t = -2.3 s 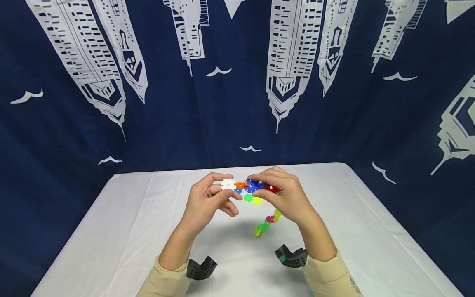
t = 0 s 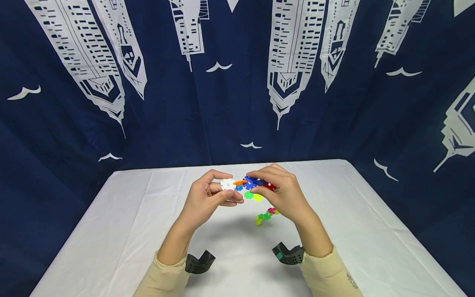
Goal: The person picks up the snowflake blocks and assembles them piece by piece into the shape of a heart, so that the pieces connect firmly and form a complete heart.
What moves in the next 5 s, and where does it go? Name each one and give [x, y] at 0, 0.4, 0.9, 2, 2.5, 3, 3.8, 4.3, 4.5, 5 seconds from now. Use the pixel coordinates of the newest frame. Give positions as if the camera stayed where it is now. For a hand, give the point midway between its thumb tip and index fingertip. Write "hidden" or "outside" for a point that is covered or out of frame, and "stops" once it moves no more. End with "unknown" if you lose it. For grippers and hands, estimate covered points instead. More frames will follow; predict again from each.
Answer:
multicolored snowflake block chain: [270, 186] [270, 187] [269, 187] [279, 182] [280, 182] [276, 183] [278, 184] [278, 185] stops
white snowflake block: [227, 185] [227, 184] [227, 184] [237, 174] [238, 173] [235, 176] [237, 176] [239, 174] [240, 174] [239, 179]
light blue snowflake block: [240, 188] [240, 188] [240, 188] [240, 188] [239, 186] [238, 188] [230, 169] [226, 172] [227, 173] [229, 175]
left hand: [240, 186] [240, 186] [239, 186] [241, 180] [246, 187] [242, 189] [237, 172] [231, 169] [231, 171] [233, 173]
right hand: [254, 184] [253, 184] [253, 184] [263, 178] [264, 178] [261, 180] [263, 180] [263, 178] [263, 179] [262, 182]

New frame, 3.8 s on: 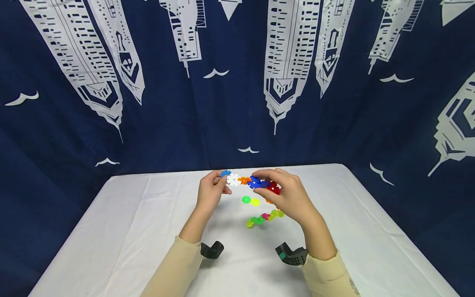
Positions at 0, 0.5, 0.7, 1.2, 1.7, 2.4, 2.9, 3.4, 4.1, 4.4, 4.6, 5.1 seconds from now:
multicolored snowflake block chain: [274, 188] [274, 190] [274, 190] [274, 192] [271, 192] [263, 208] [263, 209] [265, 210] [269, 208] [274, 209] [278, 209] [282, 208]
white snowflake block: [234, 180] [235, 178] [237, 179] [235, 183] [238, 184] [241, 188] [242, 190] [243, 190] [251, 185] [257, 182] [258, 183] [264, 180]
light blue snowflake block: [226, 173] [220, 177] [222, 177] [223, 180] [229, 181] [231, 183] [233, 185] [234, 185] [240, 181] [246, 178] [246, 179] [252, 176]
left hand: [234, 176] [227, 173] [228, 175] [229, 177] [234, 181] [236, 184] [239, 188] [240, 188] [233, 179] [240, 186] [245, 190] [255, 199]
right hand: [259, 184] [259, 182] [259, 183] [259, 186] [254, 189] [247, 190] [247, 192] [246, 192] [253, 186] [259, 184] [261, 184] [266, 182]

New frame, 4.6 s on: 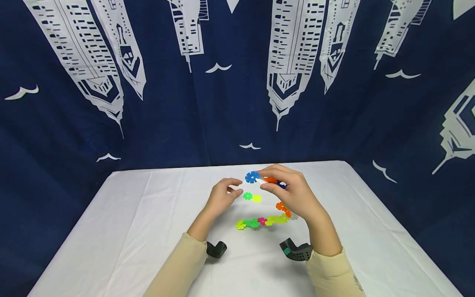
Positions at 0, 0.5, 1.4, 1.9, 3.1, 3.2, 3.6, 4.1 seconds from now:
white snowflake block: [261, 180] [267, 177] [267, 178] [270, 176] [261, 185] [260, 186] [257, 185] [256, 188]
light blue snowflake block: [252, 177] [257, 174] [257, 173] [260, 172] [251, 182] [251, 183] [248, 183] [247, 185]
green snowflake block: [248, 196] [247, 196] [247, 197] [244, 180] [240, 180] [240, 181] [237, 182] [236, 184]
left hand: [247, 187] [257, 195] [252, 197] [250, 182] [248, 178] [248, 179] [247, 182] [247, 184]
right hand: [264, 182] [269, 180] [270, 179] [272, 177] [262, 188] [261, 188] [258, 189] [257, 191]

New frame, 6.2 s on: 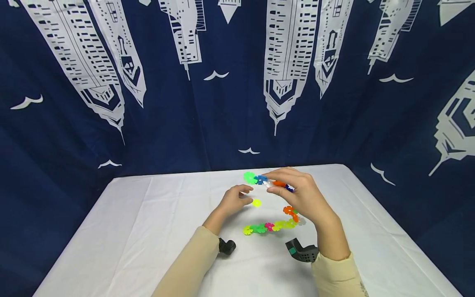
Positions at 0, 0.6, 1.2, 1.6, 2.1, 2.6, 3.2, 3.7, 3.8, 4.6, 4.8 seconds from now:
multicolored snowflake block chain: [289, 210] [289, 211] [288, 212] [288, 213] [288, 213] [288, 214] [287, 215] [273, 213] [275, 214] [271, 192] [280, 206]
white snowflake block: [269, 183] [268, 183] [267, 184] [267, 183] [266, 184] [264, 185] [263, 190] [263, 189] [263, 190] [264, 190] [259, 187]
light blue snowflake block: [260, 180] [260, 179] [259, 180] [258, 180] [257, 180] [255, 182] [253, 188] [255, 188] [256, 188] [256, 189] [250, 187]
green snowflake block: [250, 178] [250, 178] [249, 178] [248, 178] [247, 179] [245, 181] [243, 186] [245, 189] [245, 189] [246, 192] [239, 188]
yellow snowflake block: [257, 203] [255, 203] [253, 205] [249, 201] [231, 181] [228, 181] [232, 185] [233, 188] [233, 189] [236, 191] [231, 188]
left hand: [258, 195] [261, 203] [259, 206] [253, 202] [241, 178] [241, 180] [243, 187] [246, 189] [246, 190] [247, 192] [242, 188]
right hand: [271, 186] [271, 186] [270, 186] [269, 186] [268, 186] [266, 188] [263, 190] [254, 191] [254, 191] [255, 190] [263, 184]

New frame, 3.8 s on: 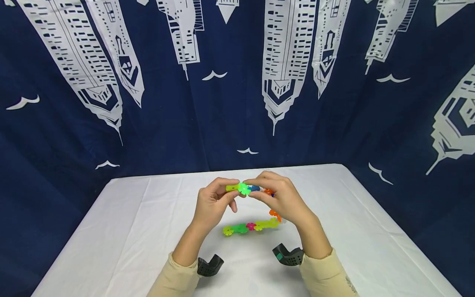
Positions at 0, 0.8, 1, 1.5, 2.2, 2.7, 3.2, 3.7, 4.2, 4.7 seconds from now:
multicolored snowflake block chain: [274, 214] [270, 192] [279, 206] [276, 179] [246, 180] [234, 190] [233, 192] [232, 191] [230, 189] [229, 188]
white snowflake block: [262, 190] [263, 189] [258, 187] [239, 174] [218, 193] [214, 213] [214, 216] [221, 217] hidden hidden
light blue snowflake block: [255, 188] [255, 189] [248, 187] [231, 176] [213, 196] [211, 217] [210, 223] [221, 222] [225, 219] [228, 216]
green snowflake block: [244, 189] [245, 192] [238, 187] [222, 178] [207, 200] [209, 224] [207, 228] [219, 229] [231, 228] [230, 228]
yellow snowflake block: [232, 188] [233, 191] [228, 188] [213, 179] [202, 202] [206, 230] [204, 235] [219, 236] [234, 235] [234, 233]
left hand: [245, 190] [245, 192] [241, 188] [225, 178] [209, 200] [211, 227] [211, 227] [226, 236] [239, 234] [240, 236]
right hand: [252, 191] [254, 190] [261, 184] [277, 193] [266, 192] [265, 196] [278, 226] [264, 230] [260, 225] [256, 226]

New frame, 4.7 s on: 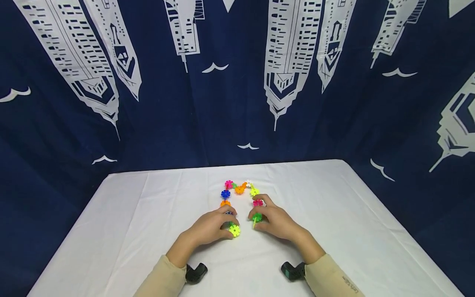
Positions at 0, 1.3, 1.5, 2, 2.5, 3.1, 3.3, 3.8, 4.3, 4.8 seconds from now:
multicolored snowflake block chain: [229, 185] [217, 184] [217, 185] [217, 185] [208, 196] [219, 217] [209, 216] [210, 225] [223, 255] [222, 258]
white snowflake block: hidden hidden hidden hidden hidden [223, 223] [224, 231] [247, 230] [259, 239] [259, 241]
light blue snowflake block: [229, 213] hidden hidden hidden [229, 229] [228, 229] [230, 236] [254, 226] [264, 232] [264, 234]
green snowflake block: [231, 224] [234, 222] [234, 223] [234, 228] [234, 232] [234, 234] [237, 239] [260, 225] hidden hidden
yellow snowflake block: [235, 230] [239, 227] [239, 228] [238, 229] [240, 238] [240, 240] [245, 243] [267, 220] hidden hidden
left hand: [241, 233] [246, 229] [246, 230] [246, 232] [242, 217] [244, 187] [243, 188] [237, 186] [243, 207] [244, 214]
right hand: [257, 223] [249, 222] [249, 223] [247, 225] [254, 224] [253, 221] [255, 219] [262, 201] [253, 209] [253, 213]

